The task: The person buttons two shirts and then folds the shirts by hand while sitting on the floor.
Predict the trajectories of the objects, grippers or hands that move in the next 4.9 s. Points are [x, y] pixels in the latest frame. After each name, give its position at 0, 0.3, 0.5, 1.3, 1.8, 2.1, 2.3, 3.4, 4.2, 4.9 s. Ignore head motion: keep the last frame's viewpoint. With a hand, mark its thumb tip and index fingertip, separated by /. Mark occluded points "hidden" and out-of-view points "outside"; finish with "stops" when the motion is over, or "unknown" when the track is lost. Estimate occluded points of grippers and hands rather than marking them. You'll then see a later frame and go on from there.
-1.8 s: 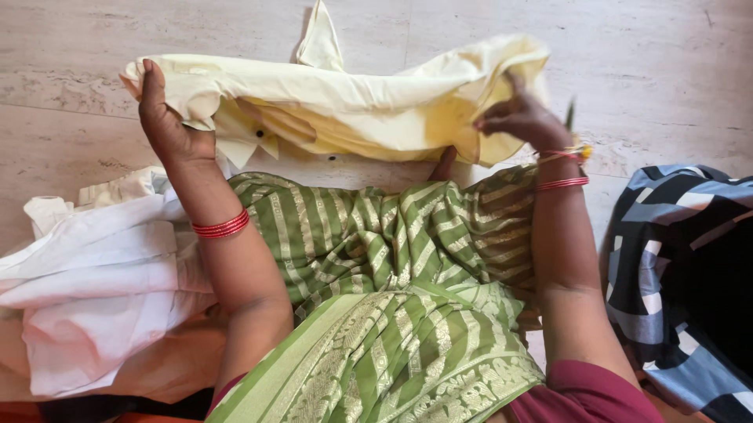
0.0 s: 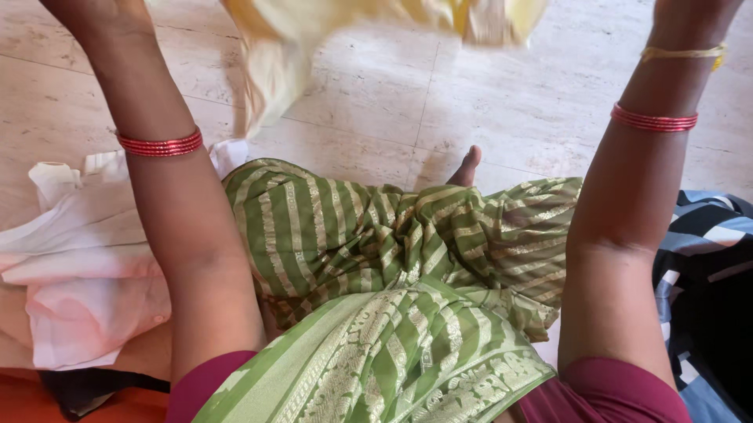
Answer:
pale yellow shirt: hidden [223, 41] [414, 53] [411, 77] [424, 72] [410, 73] [407, 71] [406, 61] [407, 69] [403, 69]

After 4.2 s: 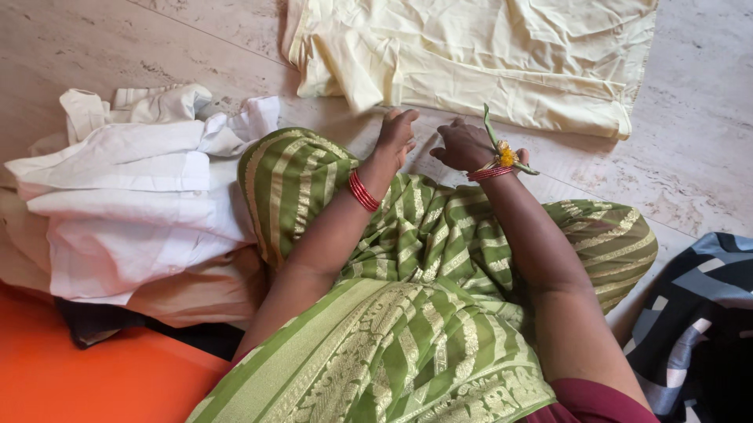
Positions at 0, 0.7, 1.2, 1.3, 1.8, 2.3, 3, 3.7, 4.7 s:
pale yellow shirt: [465, 54] [459, 54] [446, 58] [442, 59] [450, 43] [457, 27] [451, 25] [460, 19] [440, 45]
left hand: [407, 110]/[407, 111] [331, 97]/[310, 87] [303, 82]/[297, 61] [301, 94]/[288, 78] [422, 87]/[407, 48] [428, 80]/[413, 35] [430, 77]/[418, 28] outside [377, 48]/[362, 11]
right hand: [433, 156]/[441, 138] [470, 147]/[485, 118] [472, 128]/[501, 103] [475, 131]/[498, 119] [444, 110]/[456, 82] [535, 45]/[582, 38] [536, 46]/[585, 40] [538, 39]/[587, 34] [528, 54]/[578, 45]

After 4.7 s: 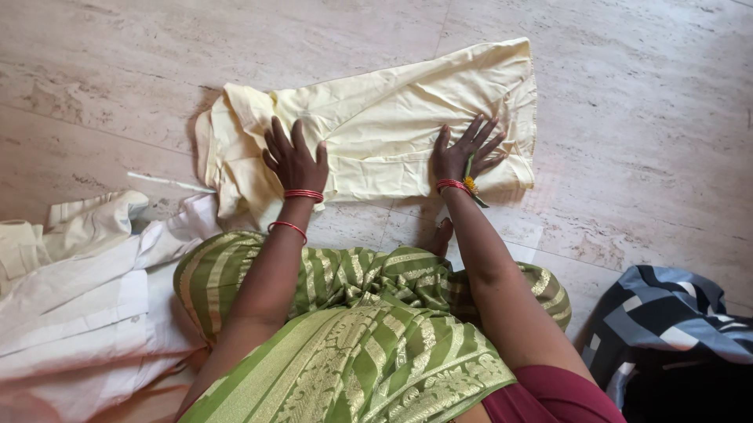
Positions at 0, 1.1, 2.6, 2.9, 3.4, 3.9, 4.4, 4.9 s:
pale yellow shirt: [371, 135] [377, 148] [385, 157] [382, 152] [370, 161] [367, 171] [368, 160] [377, 160]
left hand: [319, 147]/[299, 123] [337, 160]/[319, 149] [268, 99]/[247, 113] [238, 99]/[232, 109] [348, 157]/[316, 131] [346, 164]/[317, 139] [344, 157]/[312, 133] [346, 154]/[314, 130]
right hand: [446, 128]/[484, 114] [509, 50]/[507, 53] [460, 130]/[500, 113] [458, 127]/[498, 110] [451, 129]/[483, 108] [500, 130]/[503, 128] [537, 105]/[537, 99] [462, 130]/[496, 107]

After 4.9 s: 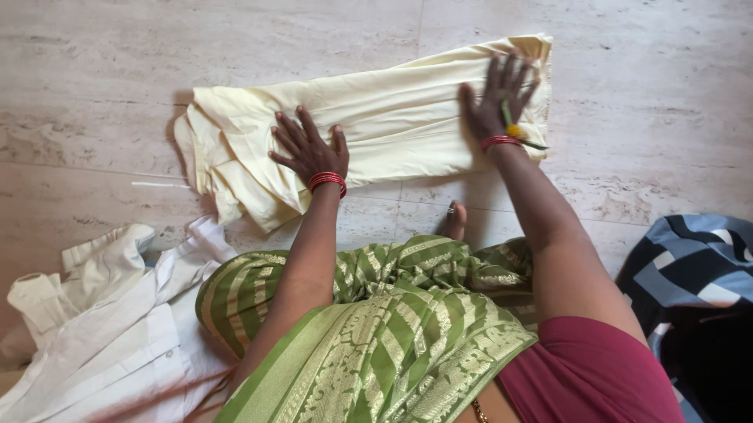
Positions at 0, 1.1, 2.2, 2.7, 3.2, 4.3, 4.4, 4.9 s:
pale yellow shirt: [371, 127] [386, 123] [384, 112] stops
left hand: [336, 128]/[296, 106] [344, 122]/[300, 105] [345, 118]/[301, 98] [332, 118]/[326, 101] [340, 144]/[337, 137] [350, 151]/[346, 145] [346, 148]/[344, 143] [232, 180]/[228, 173]
right hand: [462, 83]/[499, 50] [481, 78]/[524, 51] [494, 69]/[534, 44] [524, 329]/[516, 323] [505, 341]/[498, 336] [524, 340]/[519, 331] [526, 338]/[520, 329] [503, 245]/[509, 221]

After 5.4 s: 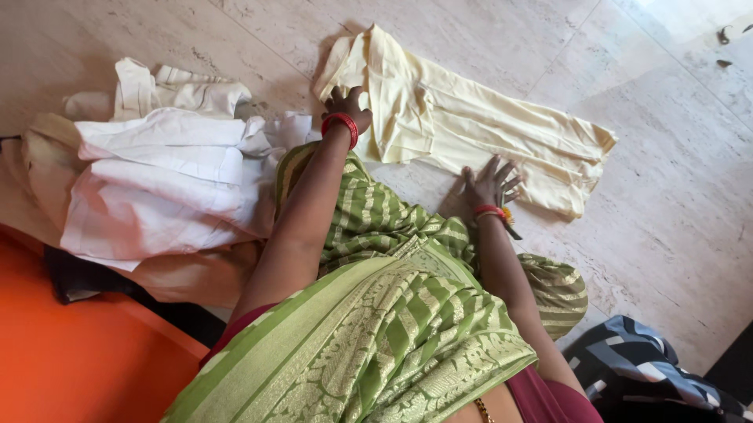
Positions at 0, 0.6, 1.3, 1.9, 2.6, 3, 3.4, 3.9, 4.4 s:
pale yellow shirt: [461, 123] [487, 119] [495, 125] [495, 130] [493, 132] [489, 133] [494, 130] [492, 131] [468, 131]
left hand: [367, 114]/[358, 89] [386, 114]/[407, 92] [393, 140]/[410, 120] [399, 147]/[410, 125] [406, 139]/[406, 128] [412, 108]/[407, 100] [388, 96]/[375, 88] [391, 107]/[391, 90] [412, 159]/[421, 128]
right hand: [464, 168]/[499, 155] [409, 171]/[419, 144] [460, 162]/[466, 142] [461, 155]/[461, 152] [424, 171]/[441, 139] [456, 110]/[461, 104] [440, 161]/[447, 149] [439, 156]/[444, 141] [452, 179]/[464, 155]

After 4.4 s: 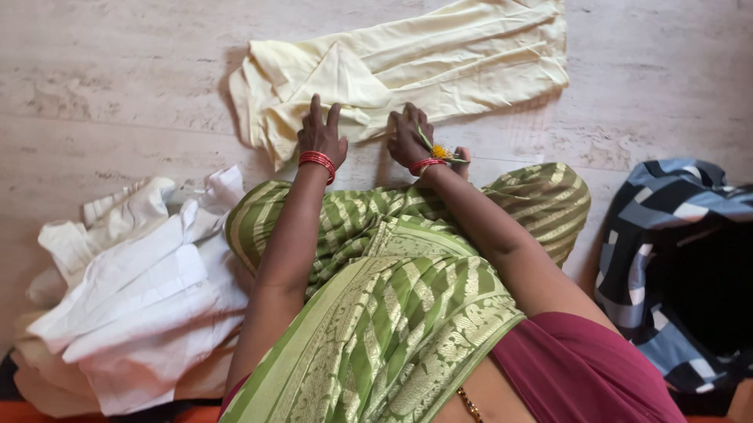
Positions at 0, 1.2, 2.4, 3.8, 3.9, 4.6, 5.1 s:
pale yellow shirt: [398, 73] [386, 84] [347, 75] [364, 55] stops
left hand: [344, 140]/[335, 106] [340, 131]/[295, 100] [277, 100]/[276, 99] [383, 148]/[383, 153] [373, 133]/[373, 138] [329, 87]/[326, 95] [322, 97]/[310, 80]
right hand: [394, 138]/[392, 108] [509, 49]/[539, 45] [330, 63]/[355, 32] [425, 79]/[430, 43] [426, 79]/[435, 44] [420, 76]/[429, 74] [411, 98]/[427, 67]

